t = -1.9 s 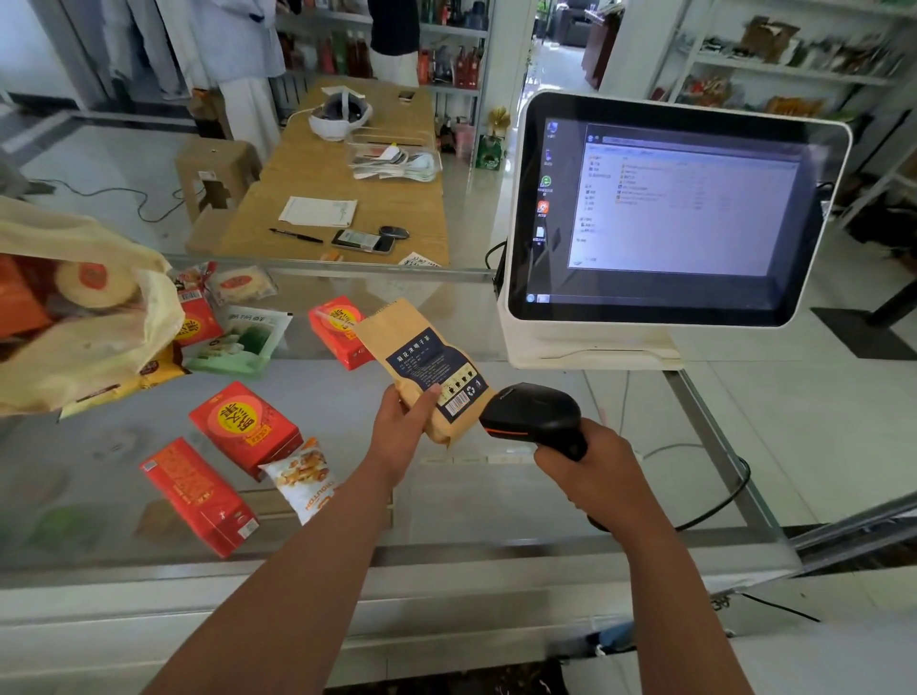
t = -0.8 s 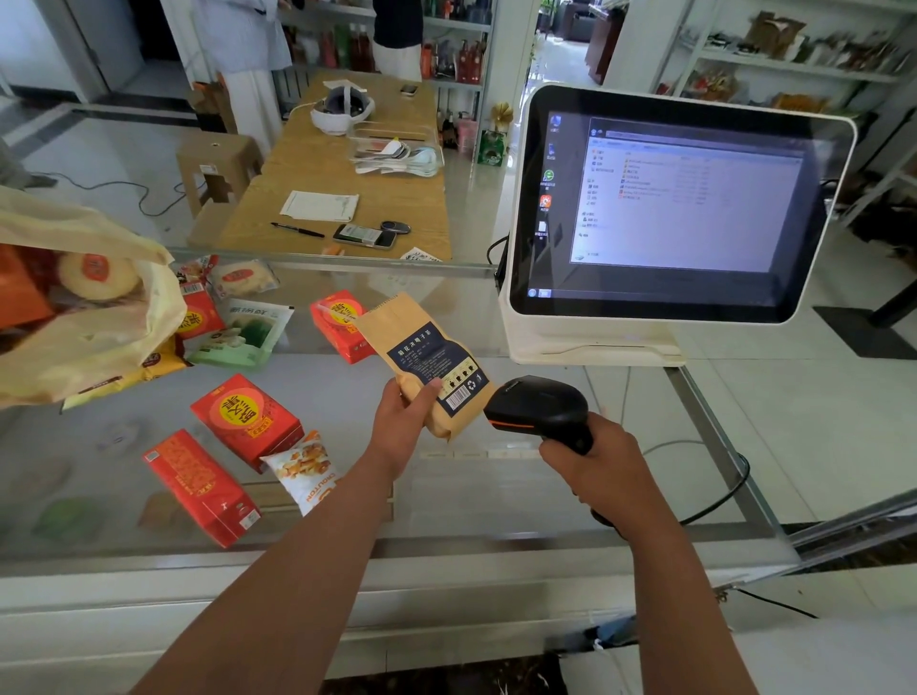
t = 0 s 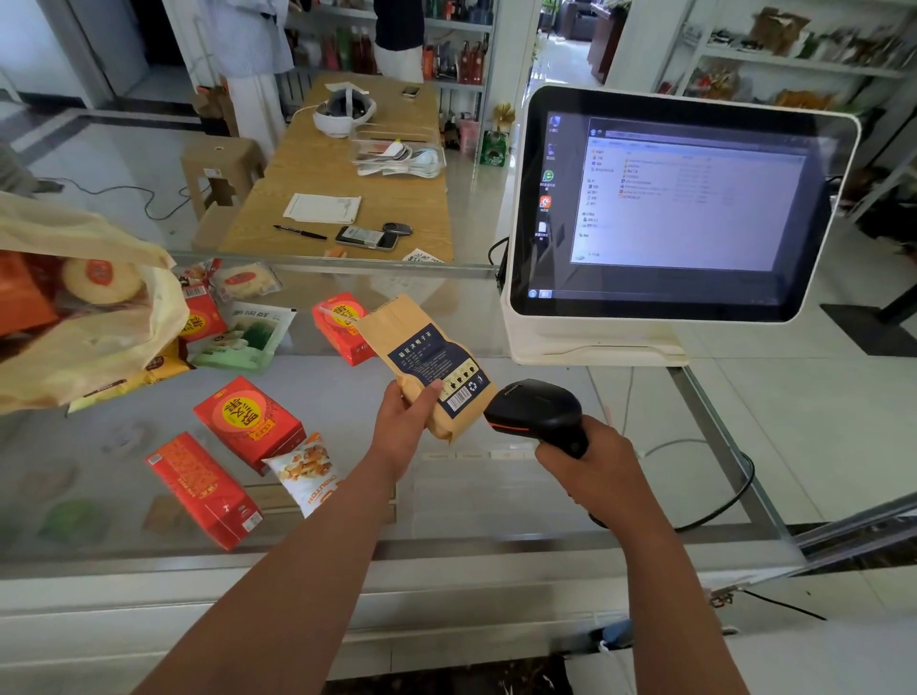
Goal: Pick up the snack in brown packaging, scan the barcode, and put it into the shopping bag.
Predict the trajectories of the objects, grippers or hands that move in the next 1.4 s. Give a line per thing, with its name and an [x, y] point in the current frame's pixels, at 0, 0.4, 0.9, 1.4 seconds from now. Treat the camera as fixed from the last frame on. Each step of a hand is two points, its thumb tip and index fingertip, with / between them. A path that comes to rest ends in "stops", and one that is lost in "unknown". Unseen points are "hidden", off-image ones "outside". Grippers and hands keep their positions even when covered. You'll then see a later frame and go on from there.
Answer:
black barcode scanner: [545, 417] [531, 425] [521, 438] [508, 427]
left hand: [437, 382]/[426, 374] [435, 381]/[425, 373] [432, 380]/[424, 374] [412, 372]/[405, 370]
right hand: [540, 444]/[547, 443] [519, 452]/[533, 431] [508, 462]/[533, 435] [478, 426]/[510, 398]

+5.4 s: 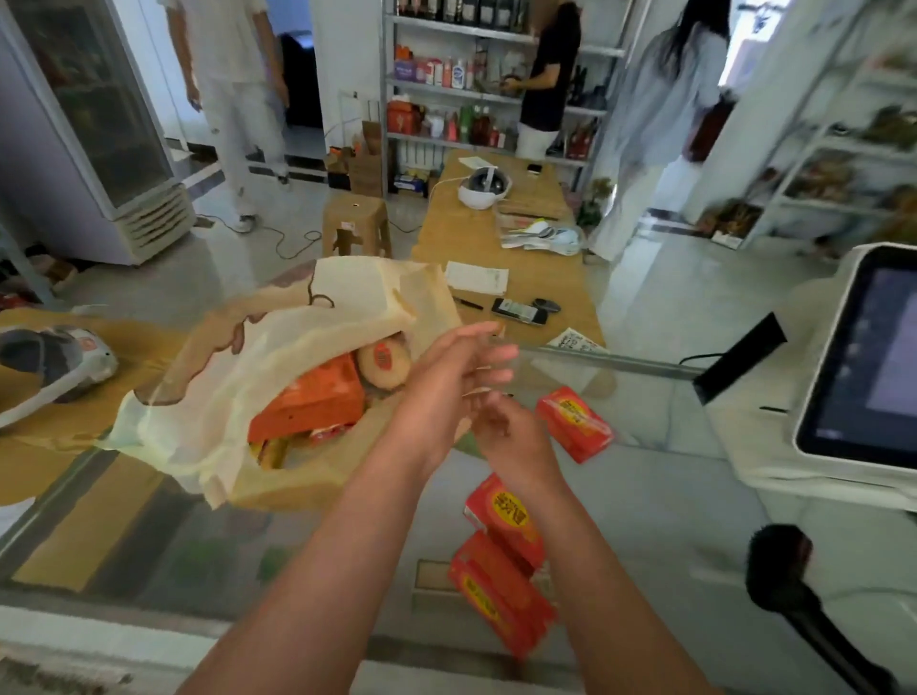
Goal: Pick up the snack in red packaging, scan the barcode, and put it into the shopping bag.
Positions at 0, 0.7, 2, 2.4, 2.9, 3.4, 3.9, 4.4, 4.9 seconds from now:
black barcode scanner: [795, 590] [795, 590] [795, 590] [795, 590] [781, 580] [871, 582] [912, 597] outside outside
red snack box with yellow logo: [506, 519] [513, 506] [665, 474] [685, 526] [688, 536] [701, 532] stops
pale yellow plastic shopping bag: [294, 387] [336, 376] stops
left hand: [479, 335]/[501, 325] [491, 460]/[499, 460] [677, 444]/[660, 416] [713, 491]/[698, 463] [721, 502]/[709, 485] [736, 507]/[716, 480] stops
right hand: [467, 428]/[467, 417] [500, 535]/[518, 518] [687, 495]/[683, 491] [765, 559]/[755, 548] [779, 608]/[795, 571] [861, 598]/[881, 612] [889, 612]/[909, 626] [898, 614]/outside [900, 612]/outside

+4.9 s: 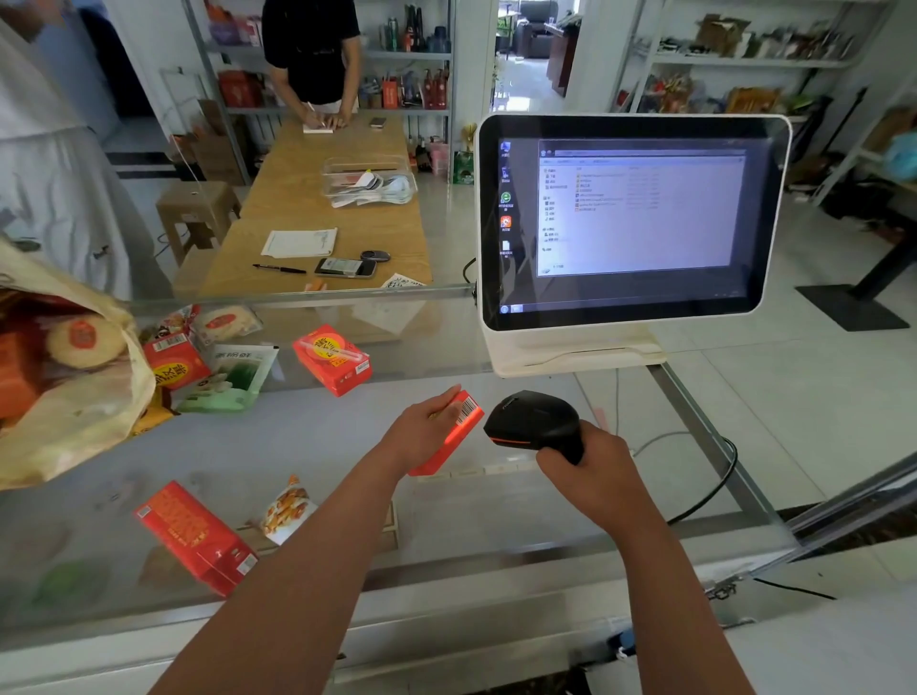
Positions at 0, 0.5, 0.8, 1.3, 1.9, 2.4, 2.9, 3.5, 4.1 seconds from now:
black barcode scanner: [540, 427] [540, 428] [540, 426] [540, 426] [531, 439] [518, 455] stops
red snack box with yellow logo: [451, 431] [451, 430] [451, 431] [452, 430] [455, 432] [458, 433] [244, 413] [17, 401] [73, 344]
pale yellow plastic shopping bag: [67, 365] [67, 365] [67, 365] [67, 365] [67, 365] [67, 365] [67, 365] [67, 365] outside
left hand: [457, 398]/[454, 379] [459, 395]/[454, 381] [458, 396]/[453, 380] [458, 397]/[453, 380] [461, 402]/[456, 382] [467, 419]/[450, 397] [228, 452]/[233, 375] outside outside
right hand: [539, 446]/[548, 450] [537, 447]/[546, 450] [539, 445]/[542, 447] [541, 447]/[545, 449] [524, 475]/[532, 440] [515, 482]/[534, 438] [207, 423]/[201, 425] outside [46, 336]/[67, 334]

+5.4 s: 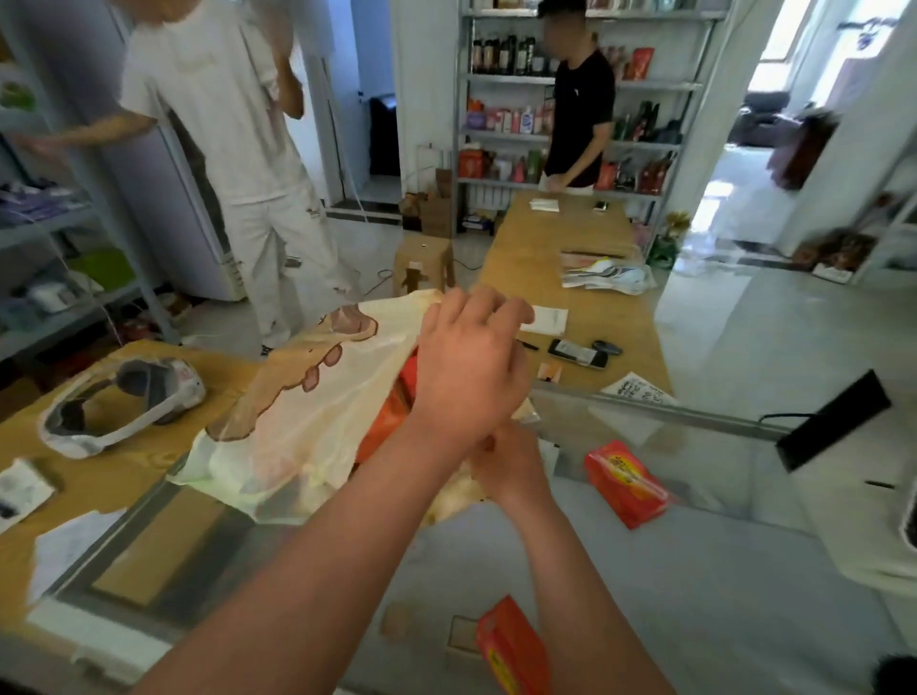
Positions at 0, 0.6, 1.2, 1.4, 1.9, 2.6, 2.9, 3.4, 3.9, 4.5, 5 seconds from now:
black barcode scanner: [897, 676] [897, 676] [897, 676] [897, 676] [897, 676] outside outside outside outside outside outside
red snack box with yellow logo: [626, 484] [620, 478] [623, 519] [649, 529] [765, 621] [799, 639] [802, 642] [810, 647] [798, 639] [802, 642] [805, 646]
pale yellow plastic shopping bag: [337, 408] [380, 400] stops
left hand: [498, 342]/[518, 316] [560, 485]/[559, 490] [632, 469]/[634, 512] [660, 491]/[676, 539] [780, 581]/[794, 597] [820, 605]/[790, 569] [827, 614]/[793, 573] [841, 622]/[803, 577] [825, 612]/[791, 573] [835, 617]/[797, 575] [838, 625]/[799, 577]
right hand: [473, 432]/[479, 454] [614, 519]/[653, 487] [607, 536]/[644, 500] [651, 599]/[649, 527] outside/[764, 634] outside outside outside outside outside outside

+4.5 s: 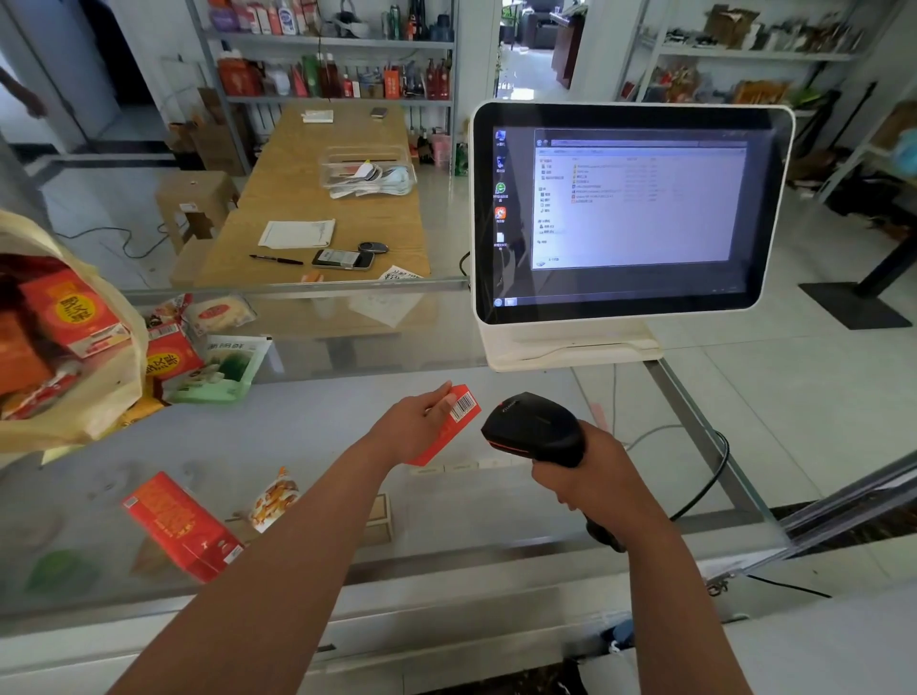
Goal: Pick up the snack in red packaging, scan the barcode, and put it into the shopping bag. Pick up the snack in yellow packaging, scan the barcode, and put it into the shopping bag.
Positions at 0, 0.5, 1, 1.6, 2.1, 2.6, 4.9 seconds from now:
black barcode scanner: [540, 433] [530, 431] [505, 447] [488, 460] stops
red snack box with yellow logo: [449, 423] [450, 425] [442, 423] [245, 424] [51, 399] outside hidden
pale yellow plastic shopping bag: [66, 337] [66, 337] [66, 337] [66, 337] [66, 337] [50, 318] [19, 338]
left hand: [453, 394]/[447, 376] [455, 399]/[448, 378] [447, 392]/[441, 376] [247, 453]/[249, 376] outside outside outside
right hand: [531, 462]/[534, 438] [516, 461]/[529, 438] [503, 474]/[509, 441] [245, 402]/[253, 412] [44, 392]/[116, 385] outside outside

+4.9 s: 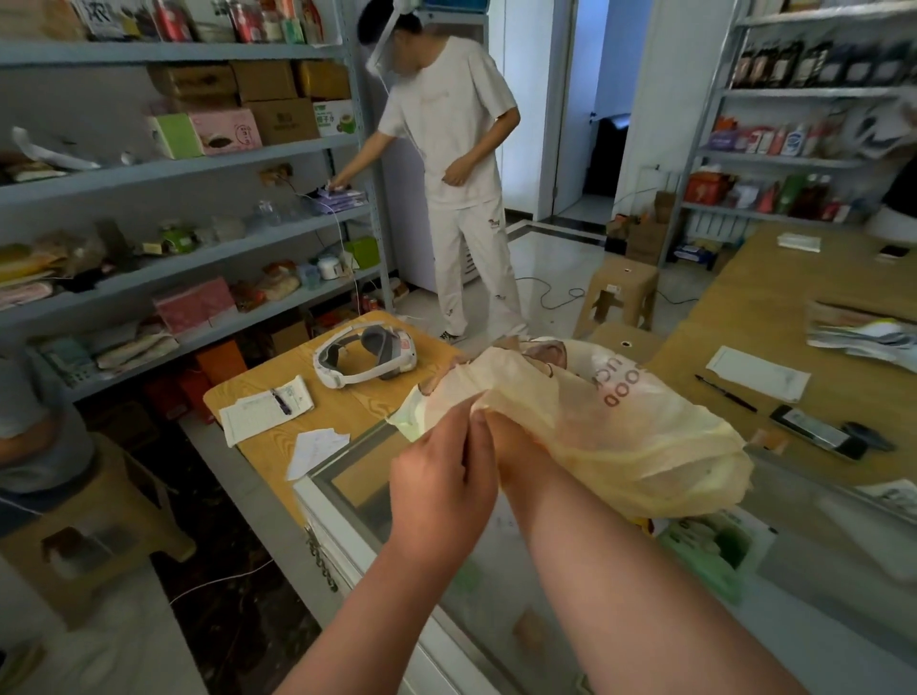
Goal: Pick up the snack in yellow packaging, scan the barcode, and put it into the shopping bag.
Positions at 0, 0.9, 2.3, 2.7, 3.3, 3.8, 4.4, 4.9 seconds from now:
yellow snack packet: hidden [604, 530] [747, 546] [766, 545] outside outside outside outside
pale yellow plastic shopping bag: [587, 423] [532, 411] stops
left hand: [473, 406]/[475, 427] [633, 568]/[647, 550] [794, 569]/[753, 554] [758, 542]/[769, 545] outside outside outside outside
right hand: [466, 414]/[468, 411] [772, 573]/[751, 537] [798, 542]/[789, 533] [778, 609]/[771, 595] outside outside outside outside

